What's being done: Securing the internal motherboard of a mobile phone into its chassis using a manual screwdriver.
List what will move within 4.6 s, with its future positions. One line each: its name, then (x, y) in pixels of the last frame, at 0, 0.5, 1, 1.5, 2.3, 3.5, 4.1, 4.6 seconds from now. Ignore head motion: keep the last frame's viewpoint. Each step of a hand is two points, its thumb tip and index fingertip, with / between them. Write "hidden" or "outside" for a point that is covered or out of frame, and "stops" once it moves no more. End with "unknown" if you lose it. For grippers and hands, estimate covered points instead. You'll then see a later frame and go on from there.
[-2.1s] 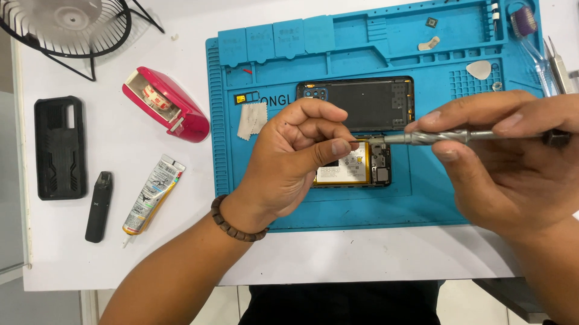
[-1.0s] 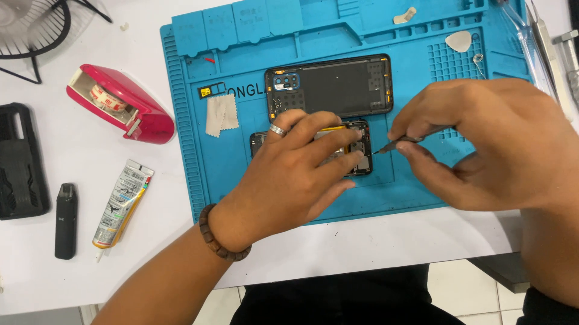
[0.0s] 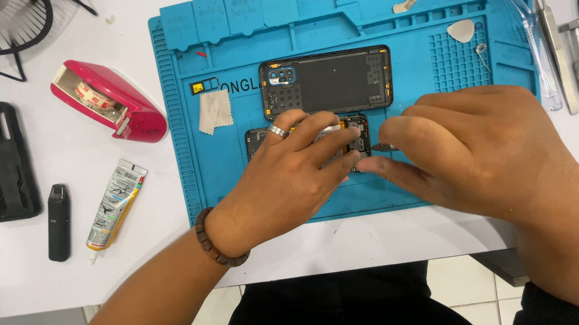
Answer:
silver precision screwdriver: (389, 147) (389, 144) (388, 141) (392, 141) (439, 125) (396, 130) (360, 154) (408, 126)
left hand: (350, 162)/(352, 157) (275, 97)/(275, 88) (275, 100)/(273, 108) (274, 91)/(271, 101) (314, 135)/(311, 101) (340, 168)/(341, 131) (338, 176)/(335, 146) (338, 170)/(336, 148)
right hand: (369, 157)/(401, 136) (385, 141)/(402, 140) (377, 141)/(396, 129) (378, 135)/(398, 134) (418, 136)/(488, 122) (379, 137)/(385, 112) (366, 161)/(374, 151) (376, 149)/(399, 120)

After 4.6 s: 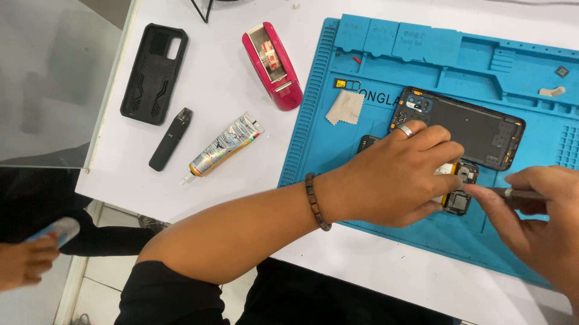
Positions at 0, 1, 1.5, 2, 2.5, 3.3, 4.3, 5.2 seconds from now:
silver precision screwdriver: (516, 193) (504, 190) (501, 192) (504, 190) (515, 183) (543, 186) outside (541, 193)
left hand: (440, 203)/(451, 183) (416, 122)/(418, 120) (391, 116)/(405, 126) (391, 116)/(404, 126) (407, 111)/(417, 124) (458, 166)/(471, 132) (459, 155)/(462, 133) (427, 207)/(441, 176)
right hand: (472, 201)/(507, 185) (480, 192)/(519, 186) (478, 193)/(495, 182) (477, 194)/(496, 177) (482, 195)/(499, 164) (503, 183)/(533, 173) (574, 173)/(569, 157) (509, 192)/(535, 183)

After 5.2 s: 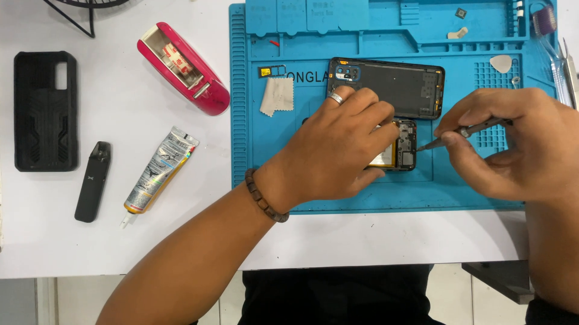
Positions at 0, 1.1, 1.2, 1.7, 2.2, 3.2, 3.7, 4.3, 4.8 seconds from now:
silver precision screwdriver: (470, 130) (444, 157) (442, 161) (433, 167) (434, 166) (437, 164) (437, 166) hidden hidden
left hand: (378, 171)/(382, 139) (379, 175)/(382, 139) (380, 172)/(381, 139) (374, 114)/(373, 96) (338, 93)/(337, 88) (340, 82)/(334, 89) (354, 89)/(353, 92) (401, 127)/(406, 93) (401, 131)/(402, 99)
right hand: (444, 137)/(463, 122) (424, 157)/(446, 147) (417, 163)/(444, 150) (411, 175)/(443, 154) (428, 166)/(441, 160) (413, 170)/(444, 151) (419, 166)/(443, 159) (409, 167)/(441, 150) (425, 160)/(434, 154)

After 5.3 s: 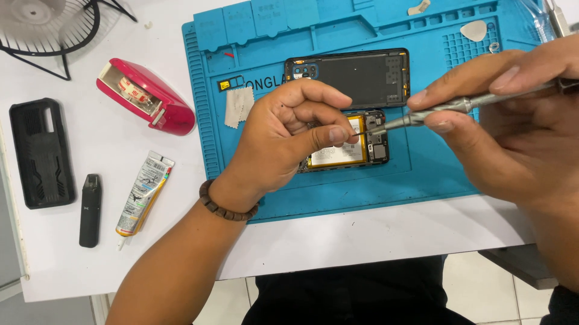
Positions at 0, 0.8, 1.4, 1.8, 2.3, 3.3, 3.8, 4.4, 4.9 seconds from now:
silver precision screwdriver: (466, 104) (451, 123) (435, 135) (419, 141) (412, 149) (416, 152) (404, 152) (410, 145) (413, 95)
left hand: (345, 133)/(345, 104) (342, 124)/(338, 101) (368, 166)/(368, 130) (359, 169)/(362, 139) (360, 170)/(361, 138) (298, 89)/(294, 97) (296, 86)/(293, 98) (299, 115)/(298, 88) (265, 124)/(256, 101)
right hand: (435, 112)/(492, 89) (422, 135)/(482, 129) (423, 142)/(424, 141) (408, 144)/(413, 135) (393, 157)/(410, 141) (399, 152)/(414, 144) (409, 147)/(409, 145) (400, 146)/(410, 137) (426, 80)/(421, 68)

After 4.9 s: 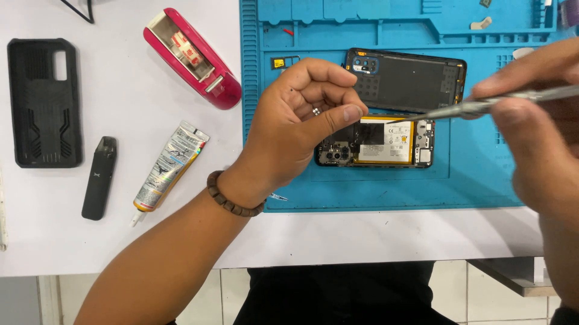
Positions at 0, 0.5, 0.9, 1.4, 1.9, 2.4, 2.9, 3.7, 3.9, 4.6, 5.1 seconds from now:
silver precision screwdriver: (493, 105) (480, 85) (478, 93) (424, 100) (397, 94) (391, 100) (378, 97) (395, 104) (381, 107) stops
left hand: (357, 109)/(350, 84) (356, 104)/(350, 79) (356, 103)/(348, 81) (355, 128)/(370, 105) (348, 128)/(365, 99) (349, 126)/(366, 98) (344, 122)/(360, 97) (352, 85)/(343, 90) (356, 85)/(343, 95) (363, 74)/(350, 84) (361, 78)/(359, 84)
right hand: (514, 92)/(507, 80) (467, 78)/(525, 67) (457, 89)/(515, 78) (397, 102)/(426, 85) (382, 103)/(393, 79) (379, 108)/(385, 84) (370, 103)/(386, 84) (384, 101)/(400, 94) (364, 110)/(393, 101) (363, 108)/(390, 95) (378, 106)/(391, 98)

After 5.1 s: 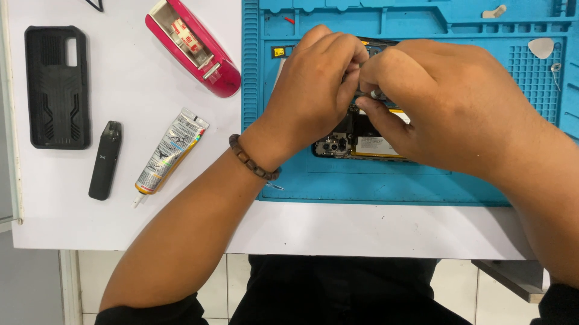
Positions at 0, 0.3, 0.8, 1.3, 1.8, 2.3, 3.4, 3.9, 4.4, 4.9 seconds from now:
silver precision screwdriver: (375, 93) (377, 90) (470, 9) (484, 21) (465, 45) (387, 109) (370, 121) (429, 97) (503, 67) (522, 54)
left hand: (356, 67)/(355, 73) (352, 75)/(366, 61) (348, 58)/(347, 32) (343, 69)/(345, 40) (353, 79)/(352, 52) (335, 119)/(327, 96) (343, 153)/(339, 124) (344, 153)/(337, 123) (342, 91)/(339, 74) (363, 63)/(351, 78)
right hand: (374, 97)/(385, 87) (376, 97)/(386, 81) (468, 4)/(462, 6) (453, 29)/outside (423, 67)/(476, 31) (368, 117)/(380, 101) (351, 127)/(379, 113) (359, 116)/(380, 121) (453, 68)/(496, 50) (500, 35)/(555, 28)

